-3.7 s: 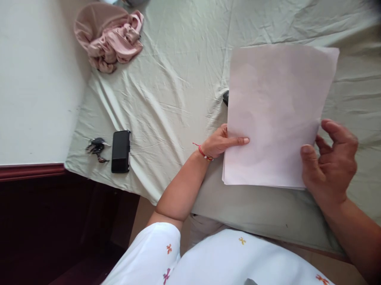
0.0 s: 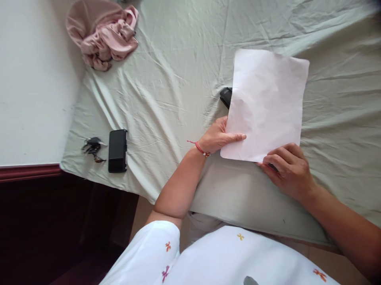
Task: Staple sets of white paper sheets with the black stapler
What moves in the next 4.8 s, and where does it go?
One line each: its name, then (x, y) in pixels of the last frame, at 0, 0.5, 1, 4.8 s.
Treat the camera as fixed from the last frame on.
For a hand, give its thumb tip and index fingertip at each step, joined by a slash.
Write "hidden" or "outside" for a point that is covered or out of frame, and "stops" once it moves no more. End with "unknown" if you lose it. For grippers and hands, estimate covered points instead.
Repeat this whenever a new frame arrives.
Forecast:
stack of white paper sheets: (266, 105) (265, 117) (260, 134) hidden
black stapler: (226, 97) (226, 97) (226, 97) (236, 104)
left hand: (249, 136)/(249, 125) (251, 146)/(252, 132) (247, 151)/(250, 135) (241, 122)/(245, 110)
right hand: (259, 161)/(265, 166) (303, 137)/(314, 123) unknown

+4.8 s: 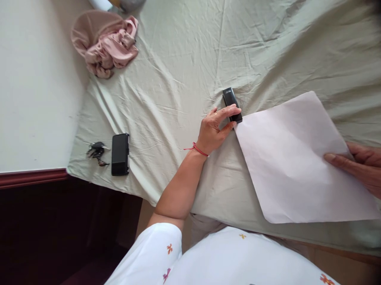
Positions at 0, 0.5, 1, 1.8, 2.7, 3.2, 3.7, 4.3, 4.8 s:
stack of white paper sheets: hidden hidden (293, 141) (275, 159) (281, 159) (281, 156) stops
left hand: (238, 123)/(241, 111) (238, 123)/(241, 110) (208, 102)/(227, 109) (231, 121)/(234, 128) (226, 116)/(225, 111) (227, 118)/(224, 104) (228, 117)/(226, 119) (228, 118)/(224, 115) (230, 120)/(227, 118)

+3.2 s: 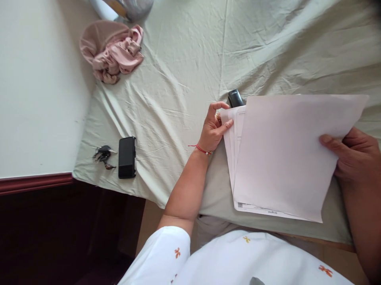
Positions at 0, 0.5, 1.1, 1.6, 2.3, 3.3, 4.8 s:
stack of white paper sheets: (288, 154) (287, 154) (287, 153) (286, 154) (286, 153) (287, 151) (282, 164)
left hand: (234, 119)/(230, 106) (234, 118)/(232, 121) (235, 119)/(230, 116) (238, 120)/(234, 119) (239, 121)/(231, 124) (238, 118)/(229, 119) (239, 116)/(232, 127)
right hand: (316, 138)/(322, 128) (317, 138)/(323, 126) (317, 138)/(324, 126) (317, 138)/(323, 126) (317, 138)/(327, 126) (319, 136)/(328, 126) (323, 141)/(331, 135)

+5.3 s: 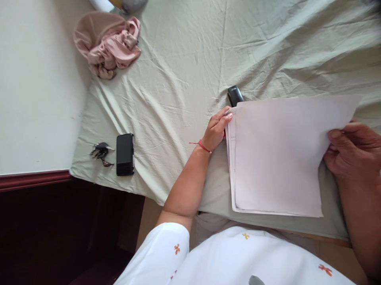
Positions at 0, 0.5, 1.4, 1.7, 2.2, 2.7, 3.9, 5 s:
stack of white paper sheets: (281, 155) (281, 158) (273, 159) (274, 156) (281, 155) (295, 151) (291, 156) (288, 155)
right hand: (327, 136)/(340, 128) (323, 144)/(337, 137) (308, 136)/(315, 126) (306, 135)/(320, 115) (313, 136)/(319, 136) (331, 130)/(348, 126) (322, 133)/(332, 128) (322, 131)/(327, 126)

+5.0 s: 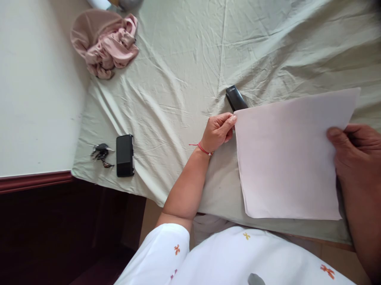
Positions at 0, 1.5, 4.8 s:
stack of white paper sheets: (289, 157) (280, 155) (293, 67)
left hand: (240, 115)/(231, 130) (238, 110)/(230, 126) (243, 130)/(232, 130)
right hand: (325, 131)/(331, 127) (319, 130)/(333, 111) unknown

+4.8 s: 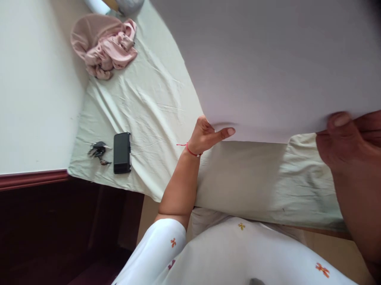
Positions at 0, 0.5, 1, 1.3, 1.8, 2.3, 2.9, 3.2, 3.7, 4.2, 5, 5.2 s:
stack of white paper sheets: (274, 67) (265, 84) (290, 100) (277, 149) (283, 155) (290, 155) (290, 150) (290, 150) (289, 149) (286, 141) (278, 148) (280, 147)

